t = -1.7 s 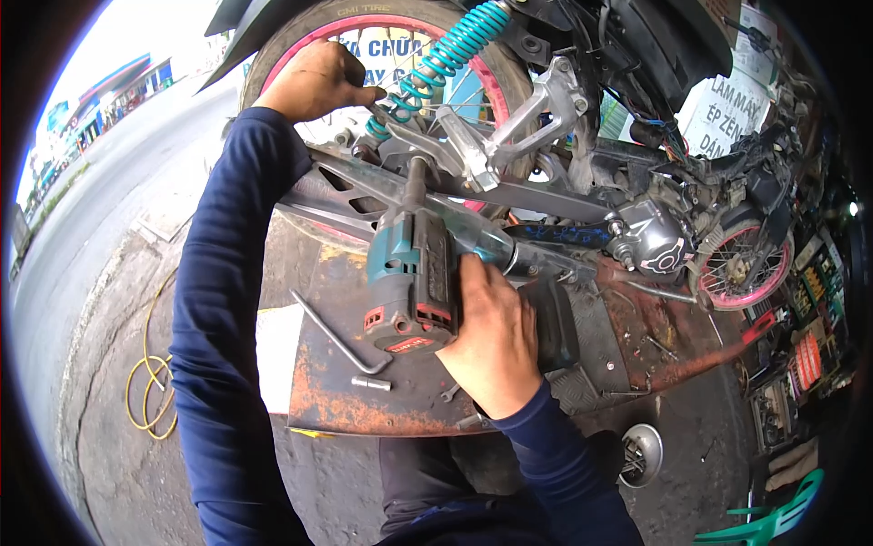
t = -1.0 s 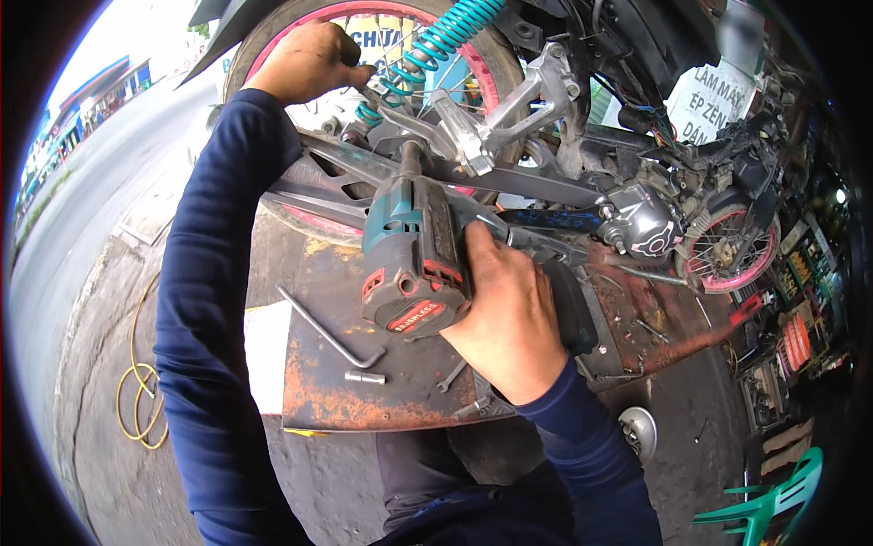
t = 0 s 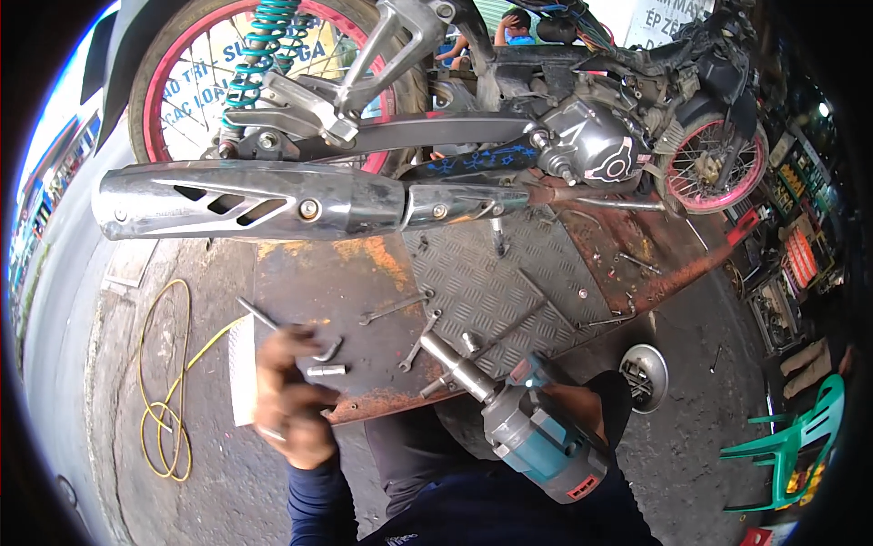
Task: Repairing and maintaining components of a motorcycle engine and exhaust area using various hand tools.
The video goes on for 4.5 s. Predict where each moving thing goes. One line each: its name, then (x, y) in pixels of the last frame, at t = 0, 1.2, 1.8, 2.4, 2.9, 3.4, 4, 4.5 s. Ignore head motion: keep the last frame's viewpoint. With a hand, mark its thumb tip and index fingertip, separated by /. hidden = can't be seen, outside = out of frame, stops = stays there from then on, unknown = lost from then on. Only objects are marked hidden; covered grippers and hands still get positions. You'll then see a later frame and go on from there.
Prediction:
teal cordless impact wrench: (546, 434) (638, 440) (469, 378) (329, 287) stops
chrome deep socket: (326, 370) (326, 370) (326, 370) (326, 370) (326, 370) (326, 370) (364, 411) hidden
large combination wrench: hidden hidden (336, 255) hidden hidden (254, 347) (389, 410) (563, 409)
medium combination wrench: (396, 307) (396, 307) (396, 307) (395, 307) (395, 307) (413, 315) (470, 303) (574, 367)
small combination wrench: (420, 341) (420, 341) (420, 341) (420, 341) (420, 341) (420, 341) (497, 358) (561, 369)
left hand: (313, 411)/(320, 389) (601, 449)/(598, 428) (310, 385)/(315, 350) (331, 388)/(340, 372) (293, 255)/(291, 240) (242, 398)/(242, 388) (355, 424)/(357, 404) (543, 417)/(549, 377)
right hand: (529, 426)/(518, 405) (640, 438)/(636, 427) (479, 342)/(446, 359) (316, 293)/(317, 289) (387, 326)/(378, 318) (419, 322)/(409, 317) (485, 323)/(485, 319) (558, 376)/(538, 376)

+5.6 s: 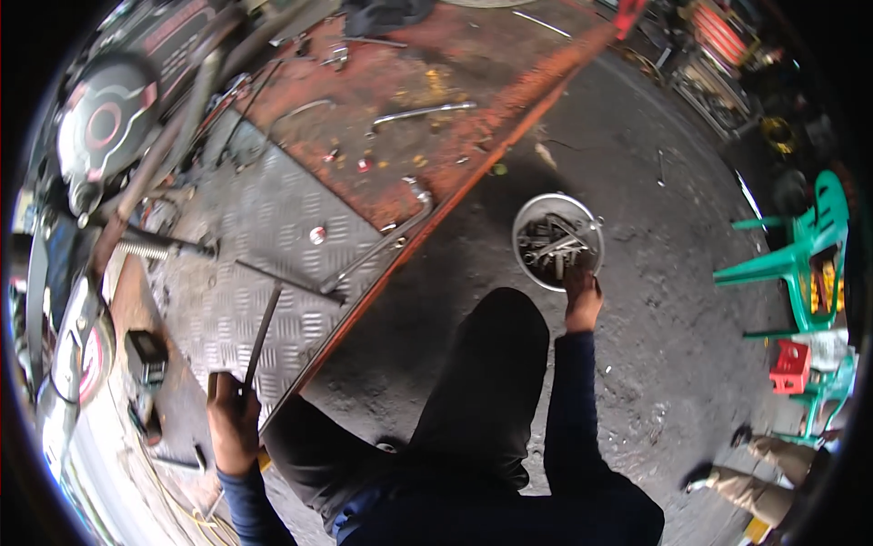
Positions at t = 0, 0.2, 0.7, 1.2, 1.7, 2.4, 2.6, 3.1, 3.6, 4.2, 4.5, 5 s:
large combination wrench: (562, 240) (562, 240) (562, 240) (562, 240) (577, 237) (672, 235) (680, 169) (680, 169) (680, 169) (680, 169) (680, 169) hidden
T-handle socket wrench: (261, 341) (277, 324) (613, 345) (636, 321) (709, 153) (709, 153) (709, 153) (709, 153) (709, 153) (709, 153) hidden hidden
L-shaped chrome socket wrench: (363, 262) (363, 262) (363, 262) (363, 262) (363, 262) (363, 262) (363, 262) (356, 259) (267, 369) (247, 382) stops
left hand: (253, 390)/(247, 383) (278, 398)/(271, 392) (522, 271)/(521, 270) (494, 303)/(498, 290) (373, 390)/(374, 379) (400, 402)/(398, 385) (393, 394)/(392, 371) (344, 279)/(330, 261) (280, 398)/(259, 378) (336, 457)/(322, 442) (322, 541)/(301, 520) outside
right hand: (597, 274)/(590, 272) (535, 353)/(518, 344) (623, 310)/(614, 314) (608, 349)/(608, 341) (614, 239)/(617, 231) (657, 252)/(666, 244) (713, 207)/(719, 204) (439, 319)/(436, 310) (398, 340)/(387, 344) (461, 357)/(479, 354) (417, 439)/(437, 425) (281, 523)/(298, 499)

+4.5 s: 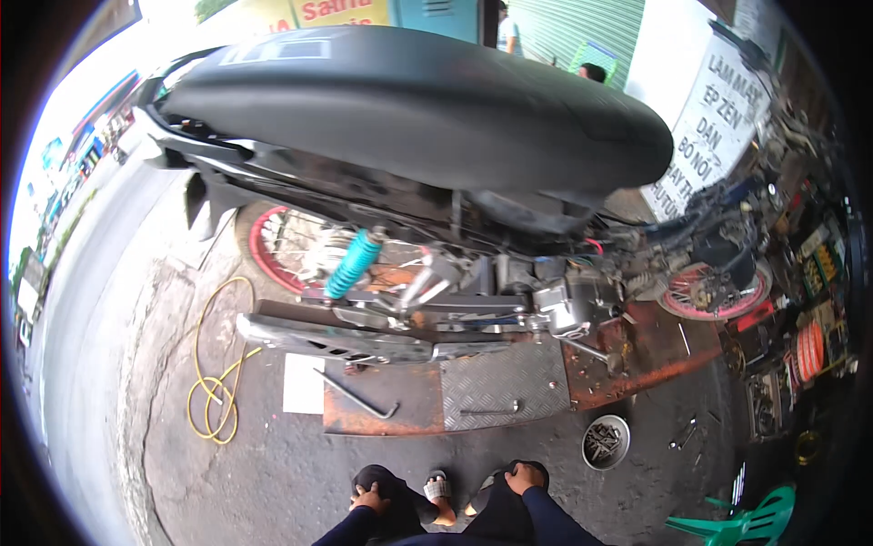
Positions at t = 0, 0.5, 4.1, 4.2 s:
left hand: (391, 495)/(375, 476) (244, 494)/(245, 492) (622, 194)/(622, 207) (622, 193)/(621, 205)
right hand: (507, 471)/(516, 471) (426, 472)/(446, 466) (542, 199)/(542, 198) (532, 209)/(533, 211)

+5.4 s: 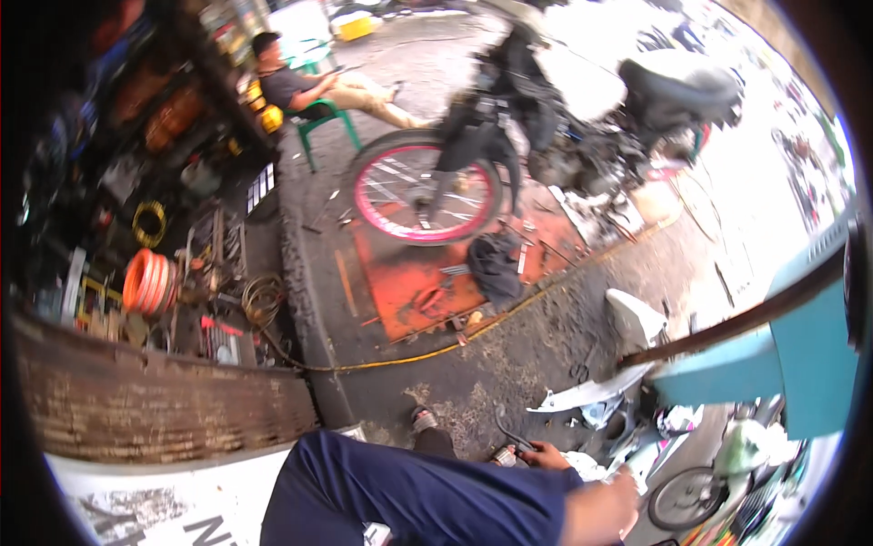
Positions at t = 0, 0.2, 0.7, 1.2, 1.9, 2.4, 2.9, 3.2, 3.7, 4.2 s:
black ignition coil with cable: (516, 440) (443, 412) (267, 310) (264, 185) (381, 87) (485, 71) (478, 137) (474, 109) (517, 142) (542, 124)
left hand: (586, 501)/(593, 485) (384, 420)/(379, 402) (213, 309)/(222, 305) (220, 205)/(222, 212) (370, 77)/(366, 88) (475, 83)/(472, 90) (521, 117)/(525, 121) (516, 102)/(516, 106) (520, 133)/(521, 140) (540, 118)/(548, 119)
right hand: (524, 455)/(523, 447) (456, 424)/(452, 417) (284, 315)/(279, 300) (260, 183)/(264, 177) (376, 72)/(384, 73) (480, 66)/(492, 76) (475, 133)/(477, 143) (475, 101)/(478, 115) (514, 139)/(515, 155) (525, 125)/(525, 125)

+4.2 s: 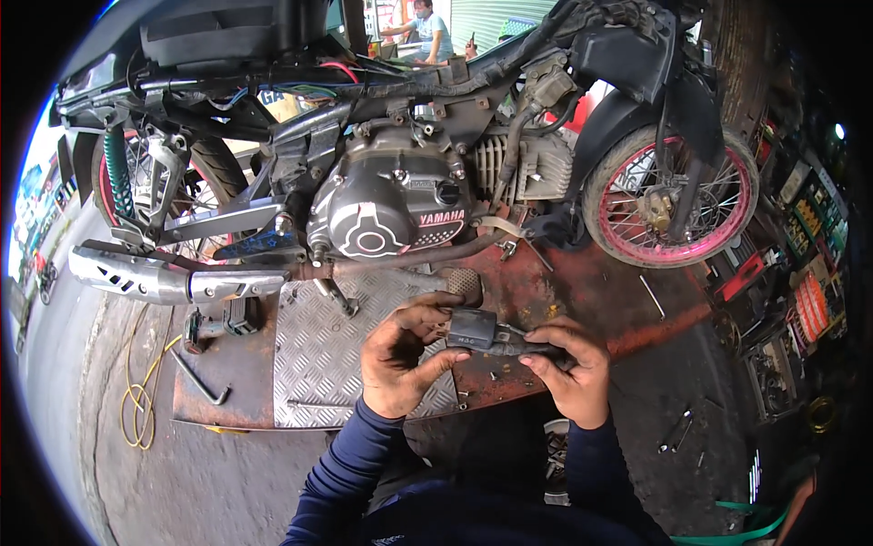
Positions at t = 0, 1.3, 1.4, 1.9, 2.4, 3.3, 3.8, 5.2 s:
black ignition coil with cable: (475, 330) (450, 112) (453, 115) (463, 117) (468, 118) (489, 139) (467, 143) (462, 115)
left hand: (471, 360)/(452, 324) (457, 124)/(453, 90) (459, 127)/(455, 94) (461, 127)/(461, 88) (458, 126)/(460, 86) (465, 139)/(461, 99) (455, 161)/(449, 106) (400, 139)/(407, 113)
right hand: (526, 356)/(533, 337) (553, 191)/(566, 178) (549, 196)/(563, 182) (549, 195)/(555, 192) (554, 193)/(558, 197) (540, 318)/(546, 321) (551, 381)/(555, 376) (489, 123)/(490, 99)

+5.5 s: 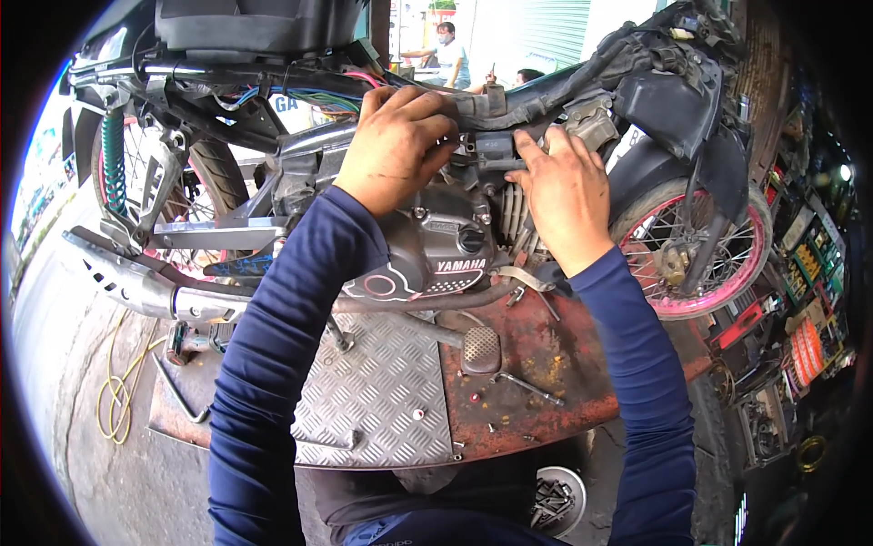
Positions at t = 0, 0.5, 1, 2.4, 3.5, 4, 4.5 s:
black ignition coil with cable: (494, 150) (498, 150) (498, 145) (482, 144) (456, 171) (428, 145) (442, 147)
left hand: (451, 153)/(455, 140) (465, 155)/(468, 139) (473, 163)/(470, 135) (474, 166)/(481, 117) (472, 196)/(467, 150) (446, 156)/(446, 119) (450, 146)/(464, 102)
right hand: (521, 166)/(526, 138) (524, 180)/(533, 133) (527, 168)/(546, 140) (580, 218)/(597, 223) (558, 228)/(573, 223) (563, 215)/(566, 216) (550, 160)/(564, 172)

